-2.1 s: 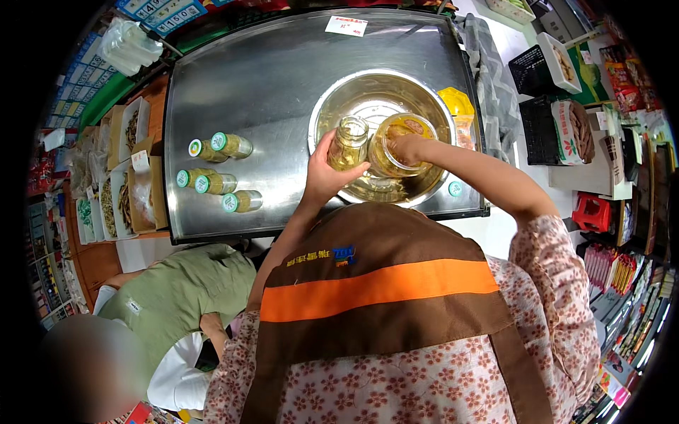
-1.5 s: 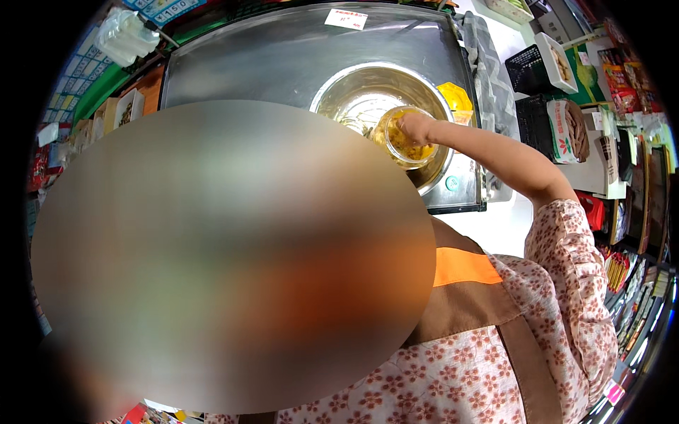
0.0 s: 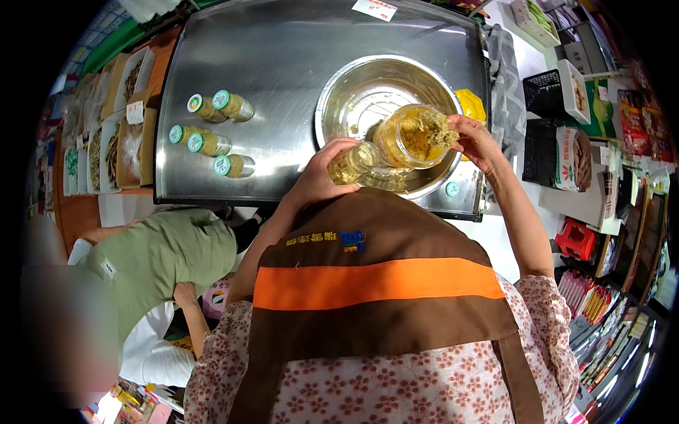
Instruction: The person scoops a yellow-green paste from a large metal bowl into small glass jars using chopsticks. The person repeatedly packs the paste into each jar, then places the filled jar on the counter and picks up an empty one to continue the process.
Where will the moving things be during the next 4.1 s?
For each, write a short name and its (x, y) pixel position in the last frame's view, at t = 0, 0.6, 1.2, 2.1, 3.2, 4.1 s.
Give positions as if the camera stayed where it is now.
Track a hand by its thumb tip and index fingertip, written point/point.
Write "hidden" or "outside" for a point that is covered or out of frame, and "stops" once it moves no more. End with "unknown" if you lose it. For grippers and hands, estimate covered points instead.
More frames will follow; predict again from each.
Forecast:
open clear glass jar: (353, 163) (359, 168) (372, 147) (404, 150) (401, 140) (336, 147)
left hand: (358, 188)/(358, 147) (360, 180)/(372, 152) (366, 173)/(367, 130) (399, 177)/(396, 134) (397, 168)/(394, 124) (353, 162)/(342, 130)
right hand: (453, 122)/(449, 120) (451, 125)/(449, 124) (447, 119)/(444, 116) (434, 143)/(432, 130) (436, 134)/(430, 128) (435, 121)/(432, 122)

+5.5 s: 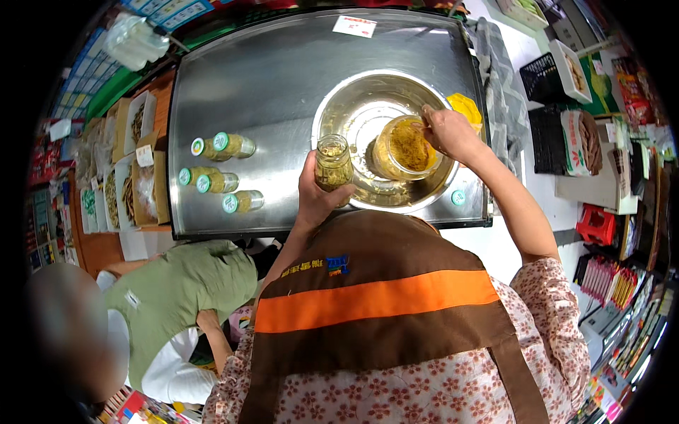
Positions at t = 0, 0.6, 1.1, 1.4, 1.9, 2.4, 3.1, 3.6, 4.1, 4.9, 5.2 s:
open clear glass jar: (333, 165) (356, 173) (326, 184) (331, 180) (380, 184) (387, 186) (388, 190) (382, 197) (371, 218) (377, 202) (381, 204)
pair of wooden chopsticks: (426, 120) (453, 81) (412, 148) (414, 146) (450, 92) (418, 121) (405, 155) (436, 131) (428, 165) (410, 165) (430, 157)
left hand: (354, 185)/(338, 156) (361, 190)/(367, 153) (331, 196)/(337, 165) (339, 195)/(341, 160) (373, 176)/(400, 159) (368, 142)/(410, 159) (369, 148)/(406, 165) (389, 207)/(388, 166) (308, 169)/(361, 167) (364, 172)/(394, 191) (368, 172)/(400, 191)
right hand: (428, 129)/(428, 119) (504, 70)/(491, 67) (426, 144)/(421, 138) (415, 151)/(411, 145) (474, 40)/(466, 65) (434, 70)/(430, 91) (401, 132)/(411, 142) (454, 84)/(451, 98) (448, 119)/(444, 130) (415, 127)/(413, 140) (453, 102)/(448, 124)

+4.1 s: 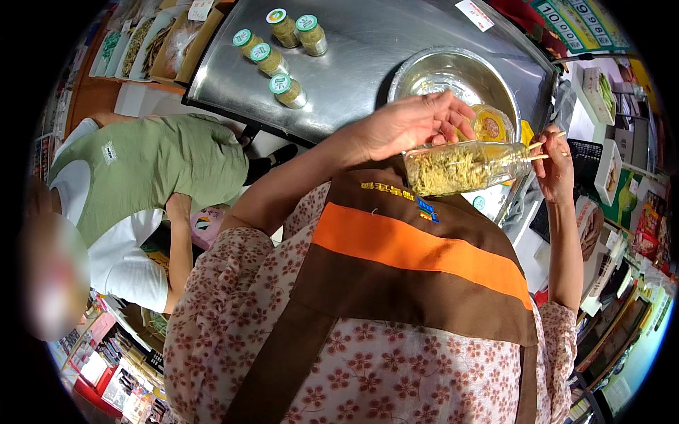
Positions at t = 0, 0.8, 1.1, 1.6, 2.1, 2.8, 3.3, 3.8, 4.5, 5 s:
pair of wooden chopsticks: (513, 156) (503, 146) (520, 151) (516, 143) (541, 141) (527, 143) (524, 151) (515, 150) (493, 154) (521, 151)
left hand: (442, 86)/(473, 119) (468, 126)/(474, 159) (471, 128)/(480, 161) (469, 125)/(480, 164) (465, 126)/(476, 164) (473, 129)/(483, 166) (472, 130)/(481, 169) (471, 130)/(480, 167) (466, 132)/(474, 166) (475, 129)/(482, 169)
right hand: (551, 133)/(542, 139) (528, 121)/(515, 129) (563, 126)/(549, 137) (566, 115)/(548, 120) (579, 115)/(558, 123) (573, 122)/(555, 121) (569, 132)/(548, 136) (567, 122)/(549, 128) (516, 137)/(510, 144) (567, 120)/(550, 131)

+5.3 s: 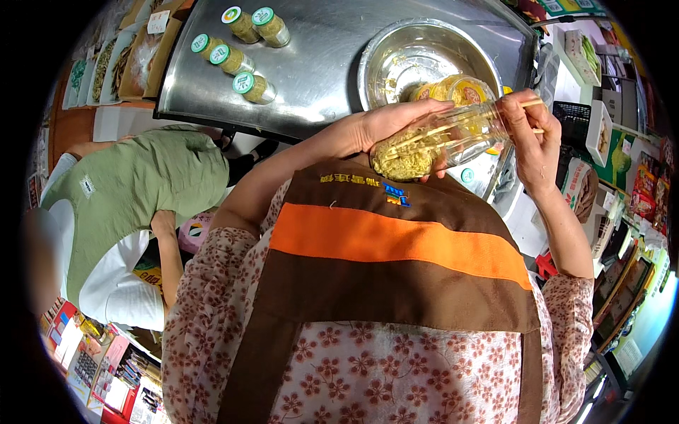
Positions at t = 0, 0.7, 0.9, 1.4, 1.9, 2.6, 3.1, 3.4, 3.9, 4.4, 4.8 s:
open clear glass jar: (437, 142) (441, 148) (439, 135) (443, 143) (441, 142) (442, 140) (440, 140) (445, 130) (444, 143) (443, 139) (446, 137)
pair of wooden chopsticks: (470, 128) (483, 136) (482, 118) (499, 128) (482, 129) (489, 130) (485, 127) (508, 109) (482, 119) (500, 116) (495, 114)
left hand: (445, 105)/(461, 140) (452, 111)/(463, 150) (447, 99)/(465, 135) (453, 106)/(465, 147) (449, 110)/(466, 148) (449, 105)/(465, 146) (452, 105)/(465, 142) (444, 103)/(454, 121) (450, 142)/(459, 126) (445, 105)/(462, 120) (446, 122)/(454, 125)
right hand: (510, 103)/(497, 106) (517, 119)/(505, 123) (519, 91)/(506, 99) (535, 110)/(523, 113) (510, 103)/(498, 103) (516, 90)/(506, 107) (517, 94)/(504, 103) (555, 85)/(542, 93) (513, 80)/(505, 103) (555, 67)/(542, 80) (559, 83)/(538, 95)

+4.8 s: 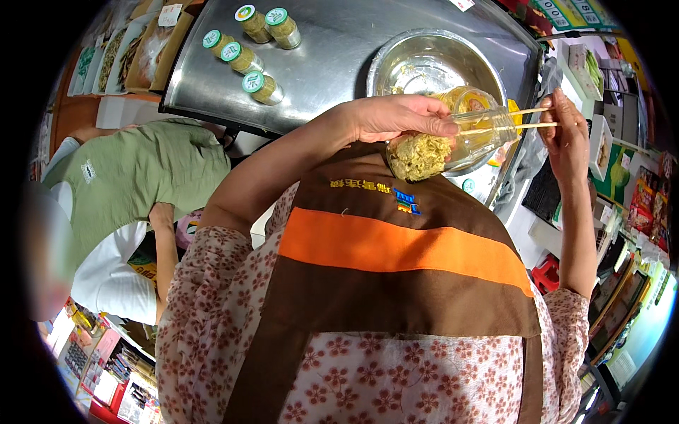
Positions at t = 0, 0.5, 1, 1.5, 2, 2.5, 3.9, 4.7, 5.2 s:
pair of wooden chopsticks: (499, 122) (483, 133) (490, 138) (474, 147) (471, 150) (464, 152) (491, 141) (482, 141) (461, 150)
left hand: (452, 126)/(458, 132) (452, 133)/(459, 145) (448, 124)/(459, 134) (449, 129)/(461, 143) (449, 132)/(462, 143) (448, 136)/(461, 143) (446, 136)/(456, 138) (447, 143)/(458, 141) (451, 149)/(464, 141)
right hand: (562, 93)/(541, 104) (524, 100)/(509, 114) (546, 83)/(531, 104) (524, 97)/(508, 115) (537, 109)/(519, 118) (528, 104)/(517, 111) (555, 118)/(534, 128) (553, 104)/(535, 119) (527, 105)/(511, 123)

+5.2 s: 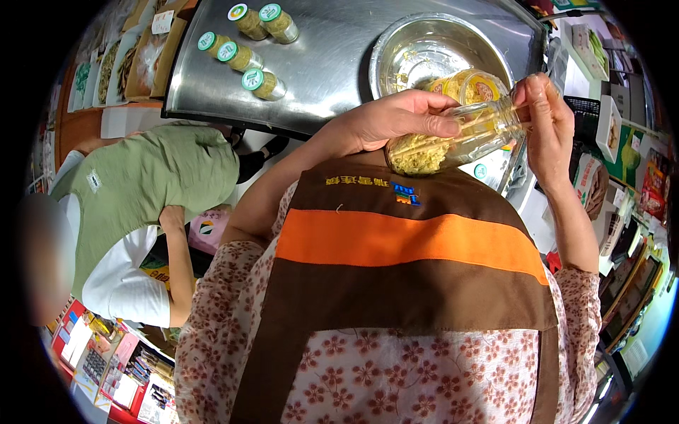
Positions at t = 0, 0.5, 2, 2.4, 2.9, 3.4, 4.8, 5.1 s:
open clear glass jar: (452, 137) (452, 131) (451, 130) (453, 131) (453, 132) (444, 133) (386, 93) (385, 91)
pair of wooden chopsticks: (467, 131) (493, 114) (488, 115) (501, 118) (496, 125) (476, 123) (532, 109) (485, 114)
left hand: (455, 131)/(469, 122) (452, 121)/(463, 110) (451, 124)/(463, 113) (456, 125)/(469, 121) (452, 127)/(466, 116) (440, 86)/(462, 112) (375, 71)/(393, 82) (367, 71)/(390, 85)
right hand: (532, 81)/(517, 101) (556, 79)/(538, 94) (541, 80)/(527, 101) (558, 76)/(542, 96) (539, 72)/(528, 93) (534, 79)/(521, 105) (574, 106)/(563, 106) (476, 121)/(479, 120)

